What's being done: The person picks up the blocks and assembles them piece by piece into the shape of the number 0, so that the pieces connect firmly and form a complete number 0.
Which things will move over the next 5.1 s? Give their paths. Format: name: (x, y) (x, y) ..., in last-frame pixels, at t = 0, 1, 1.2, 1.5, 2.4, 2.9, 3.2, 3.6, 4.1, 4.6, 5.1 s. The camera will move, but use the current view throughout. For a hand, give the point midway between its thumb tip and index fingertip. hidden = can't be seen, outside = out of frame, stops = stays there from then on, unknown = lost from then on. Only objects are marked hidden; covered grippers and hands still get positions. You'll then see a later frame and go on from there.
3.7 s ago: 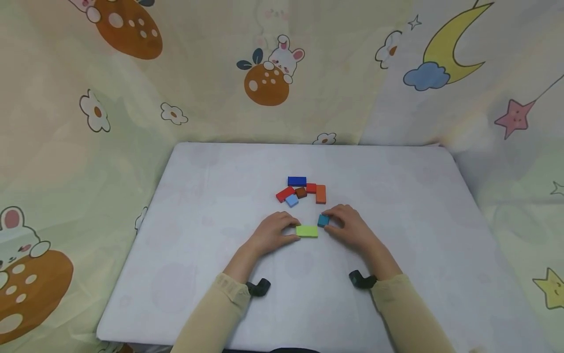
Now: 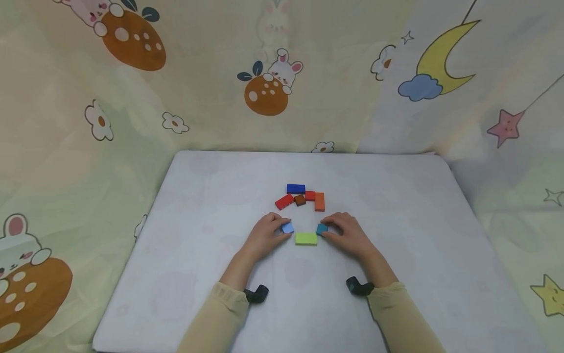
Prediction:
orange rectangular block: (319, 201) (319, 201) (319, 201) (319, 201) (320, 207) (320, 212) stops
right hand: (323, 229) (327, 221) (329, 211) (324, 199) (322, 206) (323, 213) (323, 213) (324, 213) (325, 212) (325, 218) (325, 221)

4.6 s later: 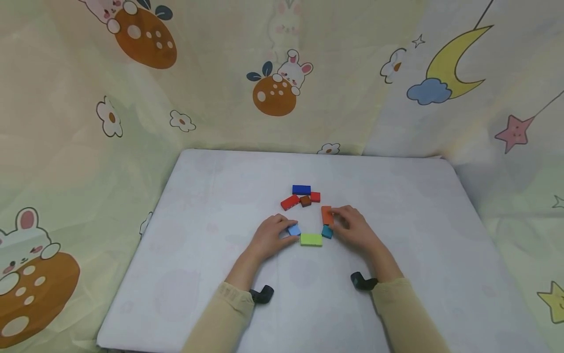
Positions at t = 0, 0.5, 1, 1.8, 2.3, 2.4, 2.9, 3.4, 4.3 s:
red rectangular block: (290, 202) (290, 202) (290, 202) (291, 205) (292, 203) (291, 204) (291, 213) stops
left hand: (300, 231) (296, 223) (285, 206) (291, 203) (292, 204) (292, 204) (292, 214) (291, 216) (292, 222)

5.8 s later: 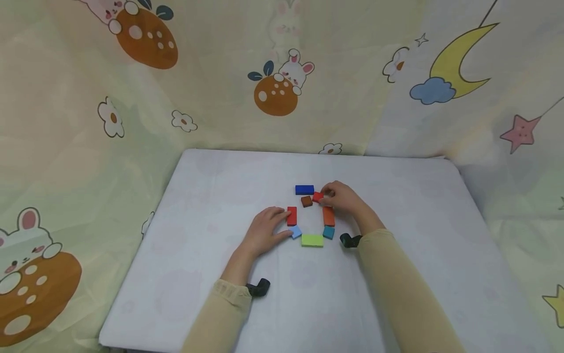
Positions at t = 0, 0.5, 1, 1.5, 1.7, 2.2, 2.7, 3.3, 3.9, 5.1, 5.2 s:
right hand: (322, 198) (325, 198) (330, 200) (329, 199) (330, 198) (331, 207) stops

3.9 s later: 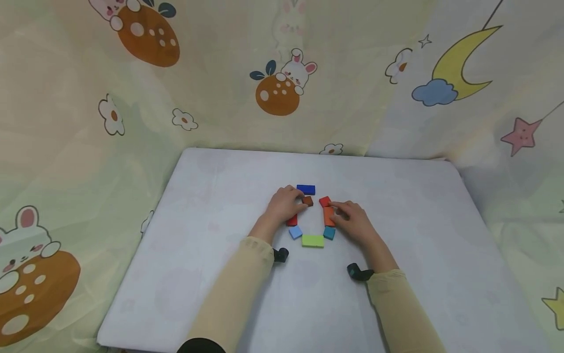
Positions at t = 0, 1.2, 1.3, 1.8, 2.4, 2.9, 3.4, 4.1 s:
brown square block: (308, 201) (297, 200) stops
left hand: (307, 202) (298, 197) (299, 197) (299, 198) (299, 199) (294, 204) (295, 210) unknown
right hand: (332, 211) (332, 211) (331, 211) (332, 211) (331, 210) (332, 210) (333, 208) (313, 187)

